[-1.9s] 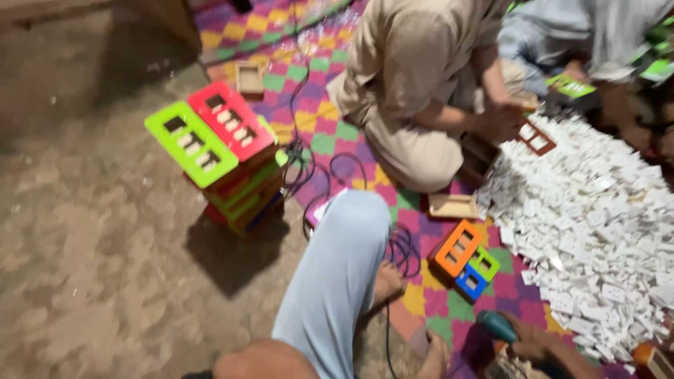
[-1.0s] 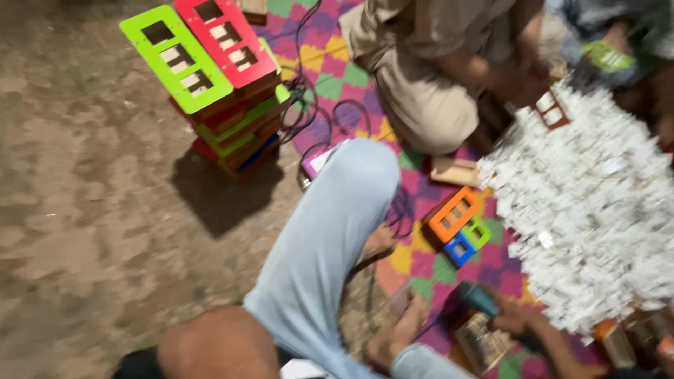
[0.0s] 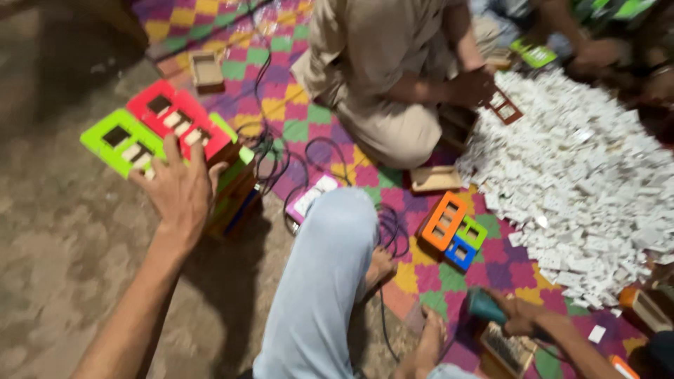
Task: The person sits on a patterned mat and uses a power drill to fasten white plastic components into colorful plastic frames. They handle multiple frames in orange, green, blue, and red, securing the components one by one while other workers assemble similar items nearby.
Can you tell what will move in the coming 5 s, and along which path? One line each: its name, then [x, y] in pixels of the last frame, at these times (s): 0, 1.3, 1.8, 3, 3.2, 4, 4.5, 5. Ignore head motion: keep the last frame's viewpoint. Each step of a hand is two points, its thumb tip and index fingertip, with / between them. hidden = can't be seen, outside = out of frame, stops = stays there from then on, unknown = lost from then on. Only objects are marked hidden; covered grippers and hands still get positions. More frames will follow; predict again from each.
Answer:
teal power drill: [487, 308] [481, 292] [480, 303] [518, 281] [514, 260] [502, 249] stops
wooden box with green three-slot frame: [126, 147] [433, 252] [417, 250] [439, 267] [427, 259] stops
wooden box with red three-slot frame: [179, 120] [418, 282] [397, 273] [423, 290] [412, 280] stops
left hand: [217, 167]/[195, 144] [397, 271]/[402, 279] [383, 266]/[401, 266] [399, 282]/[418, 272] [408, 298]/[425, 277] [410, 283]/[425, 267] [432, 263]/[424, 262] [438, 266]/[441, 259]
right hand: [506, 330]/[483, 285] [483, 314]/[488, 275] [498, 336]/[485, 286] [507, 291]/[521, 268] [511, 278]/[537, 248] [503, 265]/[522, 234] [496, 271]/[516, 236] [499, 271]/[517, 240]

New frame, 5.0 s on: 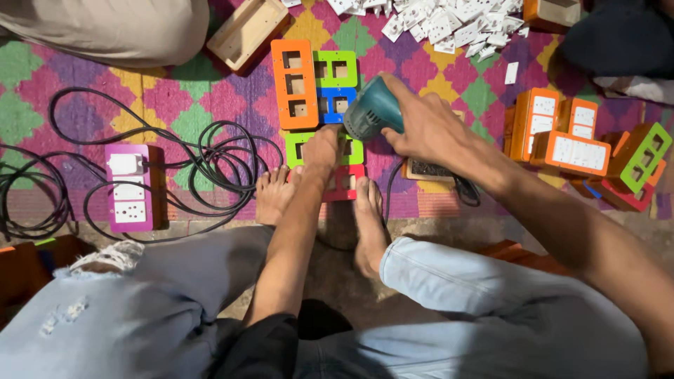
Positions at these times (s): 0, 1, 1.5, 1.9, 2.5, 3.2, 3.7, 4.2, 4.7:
teal power drill: [376, 108] [371, 121] [386, 111] [384, 129] [379, 141] [379, 143] [377, 141] [380, 141] [382, 145]
left hand: [343, 140]/[342, 127] [339, 135]/[339, 128] [344, 129]/[340, 131] [346, 128]/[348, 118] [345, 122]/[340, 119] [339, 141]/[337, 136] [345, 160]/[348, 154] [344, 158]/[348, 152] [332, 128]/[329, 135]
right hand: [388, 136]/[387, 73] [392, 148]/[387, 92] [397, 138]/[385, 73] [401, 159]/[390, 100] [393, 168]/[390, 112] [397, 167]/[399, 116] [399, 165]/[403, 116] [396, 166]/[400, 118] [394, 168]/[394, 119]

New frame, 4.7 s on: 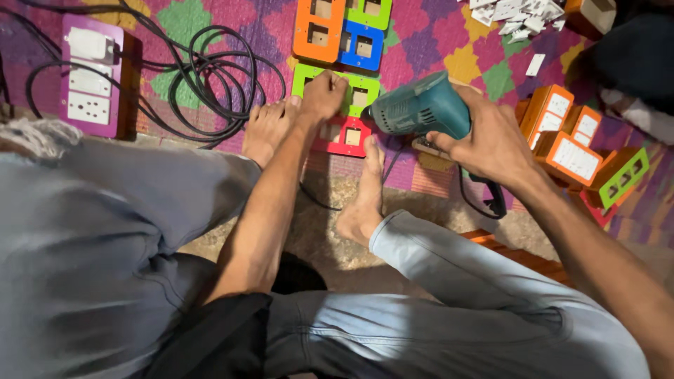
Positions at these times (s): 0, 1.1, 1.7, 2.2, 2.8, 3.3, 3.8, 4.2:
teal power drill: [423, 107] [408, 105] [414, 108] [426, 130] stops
left hand: [347, 78]/[340, 85] [350, 114]/[358, 102] [350, 120]/[346, 118] [345, 107]/[340, 112] [352, 108]/[339, 123] [351, 117]/[350, 121] [345, 118]/[349, 120] [343, 116]/[350, 122]
right hand: [430, 136]/[446, 82] [424, 136]/[440, 86] [431, 143]/[442, 90] [441, 162]/[444, 111] [441, 165]/[448, 111] [441, 165]/[447, 120] [443, 162]/[451, 117] [440, 161]/[450, 123]

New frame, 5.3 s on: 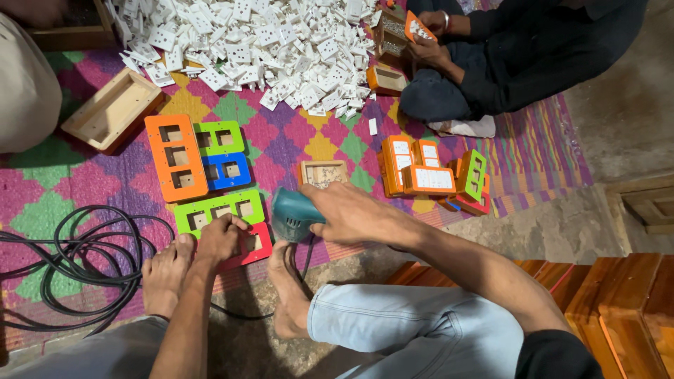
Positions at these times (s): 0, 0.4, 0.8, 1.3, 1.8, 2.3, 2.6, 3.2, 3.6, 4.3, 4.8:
teal power drill: [296, 213] [294, 213] [295, 213] [292, 214] [295, 213] [297, 213] [292, 208] [282, 250] [304, 253] [306, 242] [302, 244]
left hand: [232, 227]/[243, 227] [232, 227]/[243, 229] [232, 228]/[244, 229] [233, 227]/[243, 228] [231, 228]/[244, 231] [231, 228]/[242, 232] [223, 228]/[232, 232] [239, 236]/[272, 245] [264, 250]/[285, 241] [262, 251]/[276, 240] [257, 249]/[257, 238]
right hand: [316, 229]/[306, 196] [314, 230]/[304, 195] [315, 230]/[304, 196] [312, 233]/[301, 197] [315, 231]/[303, 197] [319, 229]/[307, 197] [316, 226]/[300, 190] [317, 259]/[280, 233] [349, 264]/[282, 248] [360, 247]/[297, 227] [353, 248]/[293, 231]

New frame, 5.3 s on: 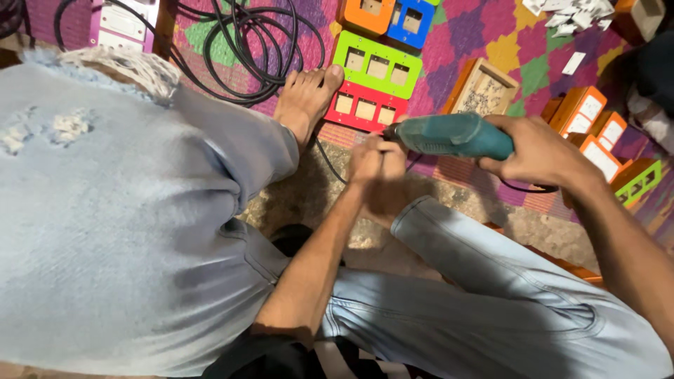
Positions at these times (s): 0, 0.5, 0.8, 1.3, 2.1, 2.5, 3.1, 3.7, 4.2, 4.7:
teal power drill: [453, 135] [446, 136] [439, 145] [444, 139] [435, 112] [414, 113] [404, 115] [405, 120] stops
left hand: [380, 130]/[393, 142] [378, 127]/[376, 128] [380, 138]/[378, 132] [381, 133]/[380, 126] [341, 95]/[345, 82] [354, 121]/[345, 127] [345, 114]/[349, 118] [354, 114]/[355, 121] [353, 114]/[348, 107] [357, 123]/[355, 114]
right hand: [478, 169]/[477, 135] [472, 167]/[472, 152] [473, 173]/[477, 161] [472, 172]/[478, 162] [457, 150]/[455, 113] [436, 143]/[435, 78] [429, 145]/[426, 91] [426, 148]/[432, 94] [422, 151]/[424, 99] [425, 154]/[425, 100]

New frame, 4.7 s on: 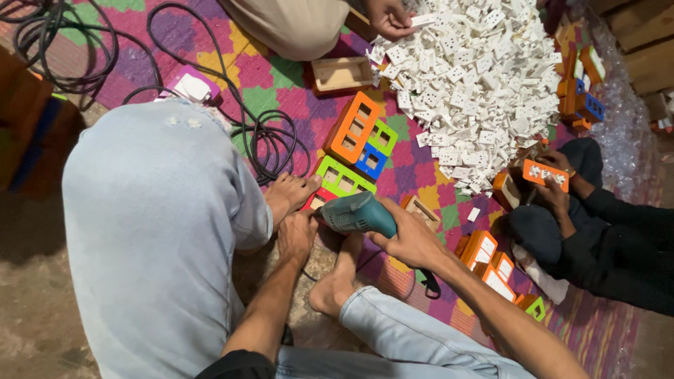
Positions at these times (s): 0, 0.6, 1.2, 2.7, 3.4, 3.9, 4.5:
teal power drill: [359, 215] [379, 188] [374, 186] [384, 181] stops
left hand: [315, 220]/[313, 214] [314, 181]/[313, 177] [306, 172]/[312, 176] [328, 193]/[326, 188] [322, 192]/[318, 193] [320, 188]/[319, 186] [315, 191]/[310, 189]
right hand: [371, 238]/[372, 201] [387, 215]/[393, 182] [386, 211]/[395, 173] [393, 201]/[400, 170] stops

